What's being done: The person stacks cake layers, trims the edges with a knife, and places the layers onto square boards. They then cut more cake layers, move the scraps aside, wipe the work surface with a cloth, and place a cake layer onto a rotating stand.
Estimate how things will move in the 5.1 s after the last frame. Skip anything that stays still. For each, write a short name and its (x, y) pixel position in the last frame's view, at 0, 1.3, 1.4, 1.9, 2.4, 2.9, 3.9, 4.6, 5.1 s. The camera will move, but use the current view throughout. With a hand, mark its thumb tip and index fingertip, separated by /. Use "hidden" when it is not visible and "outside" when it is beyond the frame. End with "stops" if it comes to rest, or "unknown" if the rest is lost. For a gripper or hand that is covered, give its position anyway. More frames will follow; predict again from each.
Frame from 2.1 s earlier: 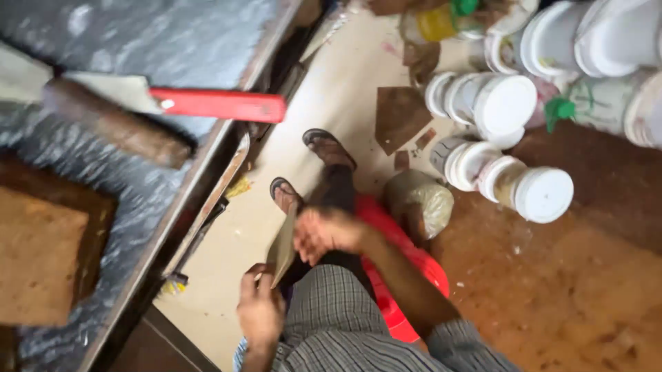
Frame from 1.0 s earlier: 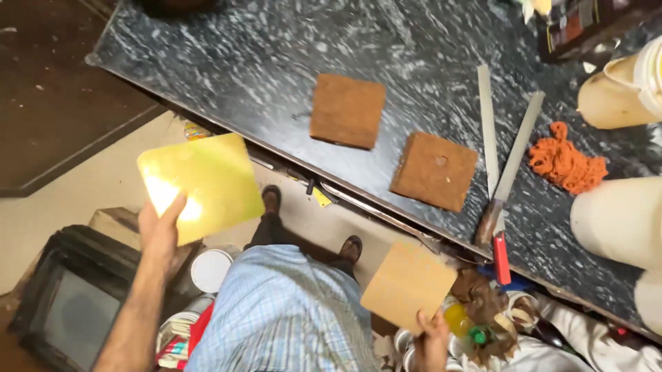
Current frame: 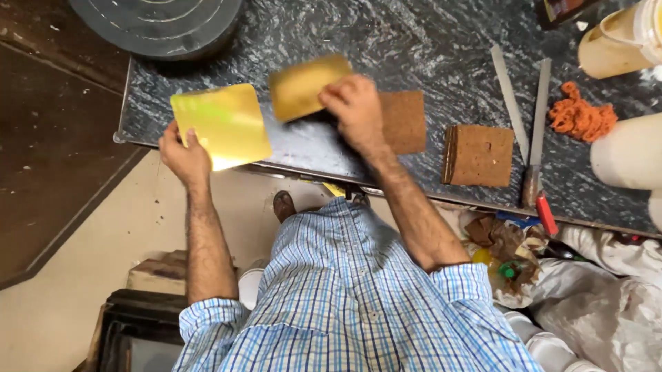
square gold cake board: (310, 87) (306, 127) stops
square brown cake stack: (398, 122) (398, 122) (398, 122) (390, 122) (306, 116) (295, 112) (300, 135) stops
square brown cake stack with a dent: (479, 156) (479, 156) (479, 156) (479, 156) (479, 156) (479, 156) (476, 162) (397, 147) (262, 137)
long knife with wooden handle: (539, 132) (454, 162) (441, 176) (399, 174) (334, 165) (324, 160) (511, 207) (411, 199) (278, 189)
left hand: (191, 131)/(180, 121) (371, 133)/(341, 103) (374, 134)/(346, 103) (371, 131)/(344, 104) (301, 131)/(264, 108) (321, 136)/(269, 102) (468, 167)/(445, 136) (385, 155)/(351, 128) (250, 145)/(210, 123)
right hand: (335, 109)/(322, 96) (444, 208)/(448, 189) (430, 210)/(439, 189) (397, 205)/(403, 182) (348, 196)/(348, 173) (340, 190)/(340, 169) (487, 239)/(496, 223) (411, 225)/(413, 201) (301, 214)/(302, 190)

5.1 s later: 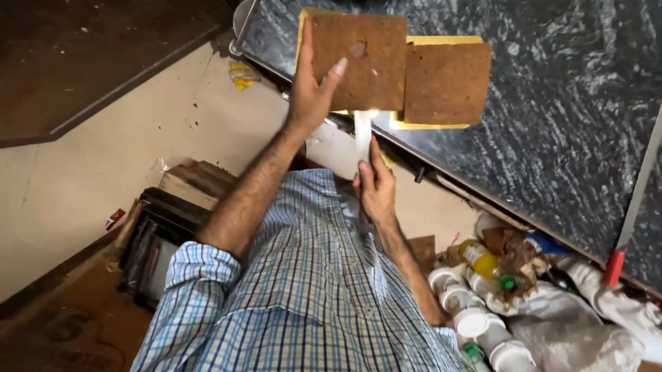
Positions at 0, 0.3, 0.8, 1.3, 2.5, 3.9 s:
square gold cake board: (350, 64) (350, 64) (350, 64) (327, 63) (479, 139) (500, 151)
square brown cake stack with a dent: (357, 63) (348, 60) (343, 60) (333, 58) (489, 134) (514, 154)
long knife with wooden handle: (363, 129) (351, 125) (347, 134) (454, 200) (547, 205) (552, 195)
left hand: (343, 68)/(309, 25) (334, 58)/(306, 16) (328, 57)/(302, 16) (274, 81)/(284, 85) (433, 145)/(442, 144) (505, 196)/(515, 117)
right hand: (363, 165)/(373, 139) (350, 156)/(360, 130) (356, 171)/(365, 144) (438, 248)/(445, 225) (515, 242)/(535, 226) (520, 236)/(545, 216)

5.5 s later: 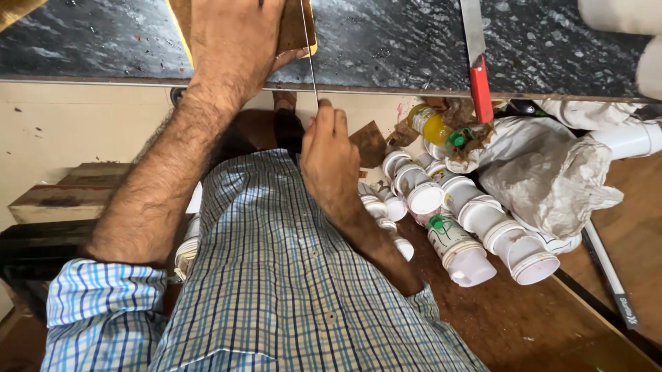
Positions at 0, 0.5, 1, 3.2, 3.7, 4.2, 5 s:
square gold cake board: (246, 21) (246, 21) (246, 21) (252, 3) (281, 14) stops
square brown cake stack with a dent: (248, 19) (248, 19) (248, 19) outside (281, 11) stops
long knife with wooden handle: (311, 67) (311, 62) (308, 34) (345, 27) (367, 50) (336, 72) (335, 45)
right hand: (311, 118)/(320, 101) (308, 110)/(317, 93) (307, 91)/(318, 70) (327, 67)/(321, 54) (347, 114)/(358, 112) (328, 130)/(339, 123) (327, 94)/(338, 78)

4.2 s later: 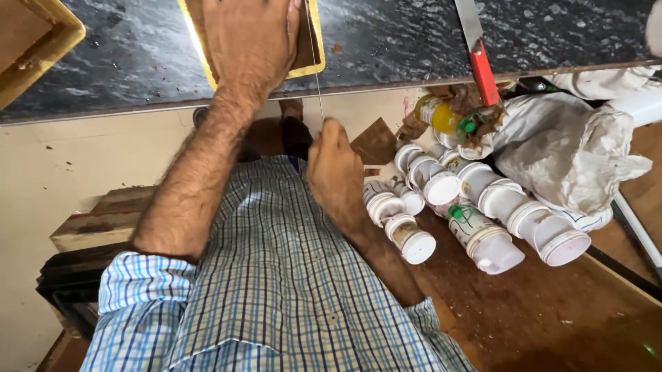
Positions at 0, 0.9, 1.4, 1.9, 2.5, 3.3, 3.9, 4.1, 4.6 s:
square gold cake board: (254, 31) (254, 31) (254, 31) (251, 21) outside (276, 23) (276, 23) (276, 23) (262, 3)
square brown cake stack with a dent: (254, 29) (254, 29) (254, 29) (249, 19) outside (274, 21) (274, 21) (274, 21) (263, 0)
long knife with wooden handle: (317, 77) (313, 52) (318, 74) outside stops
right hand: (315, 134)/(325, 127) (311, 99)/(319, 83) (318, 132)/(329, 117) (318, 87)/(330, 60) (275, 22)/outside (404, 92)/(403, 35) (314, 73)/(329, 13) (326, 92)/(321, 36) outside

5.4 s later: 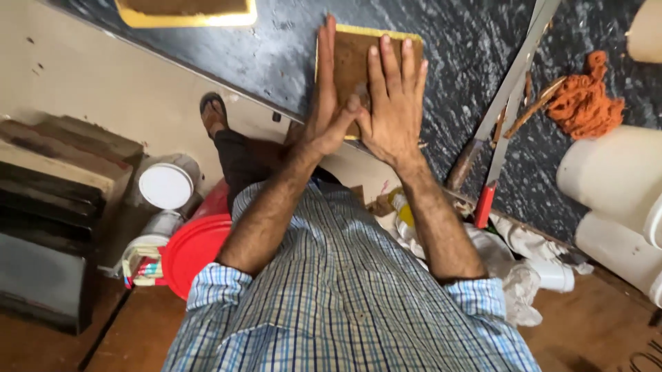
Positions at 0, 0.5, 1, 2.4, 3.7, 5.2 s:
square gold cake board: (368, 83) (356, 87) (356, 87) (356, 87) (356, 87) (317, 100)
square brown cake stack with a dent: (368, 83) (359, 88) (359, 88) (359, 88) (359, 88) (322, 110)
long knife with wooden handle: (504, 93) (504, 93) (504, 93) (469, 207) (436, 189) (458, 157)
left hand: (351, 106)/(318, 33) (363, 58)/(337, 1) (347, 117)/(313, 72) unknown
right hand: (351, 103)/(376, 46) (417, 120)/(438, 84) (454, 111)/(466, 97) (410, 217)/(428, 207) (395, 202)/(410, 192) (347, 168)/(378, 118)

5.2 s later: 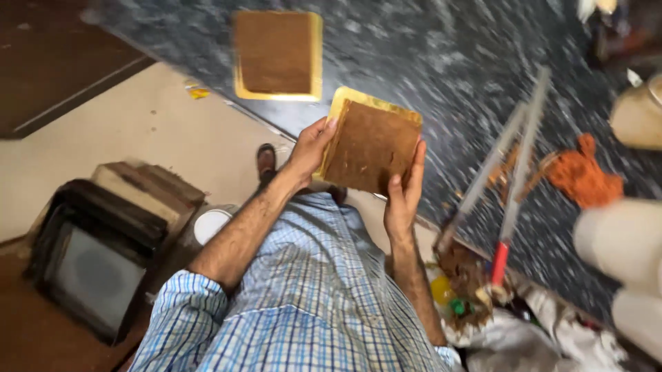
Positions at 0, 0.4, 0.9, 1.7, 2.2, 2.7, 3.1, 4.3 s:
square gold cake board: (370, 139) (201, 100) (202, 36) (193, 52) stops
square gold cake board: (278, 56) (278, 56) (278, 56) (341, 81) (375, 117) (379, 118) (375, 110) (372, 120)
square brown cake stack: (273, 53) (273, 53) (273, 53) (333, 83) (349, 110) (365, 111) (363, 108) (350, 114)
square brown cake stack with a dent: (373, 147) (202, 102) (203, 35) (187, 49) stops
long knife with wooden handle: (484, 176) (484, 176) (484, 176) (506, 170) (495, 192) (461, 176) (424, 155) (481, 172)
left hand: (331, 122)/(344, 123) (150, 97)/(174, 89) (140, 30)/(170, 42) (335, 73)/(301, 39) (409, 176)/(418, 102) (400, 183)/(427, 107) (374, 113)/(352, 74) (407, 178)/(424, 104)
right hand: (395, 172)/(422, 141) (366, 99)/(375, 80) (444, 192)/(455, 186) (455, 233)/(469, 222) (435, 235)/(450, 221) (407, 227)/(428, 210) (376, 208)/(399, 186) (425, 209)/(448, 196)

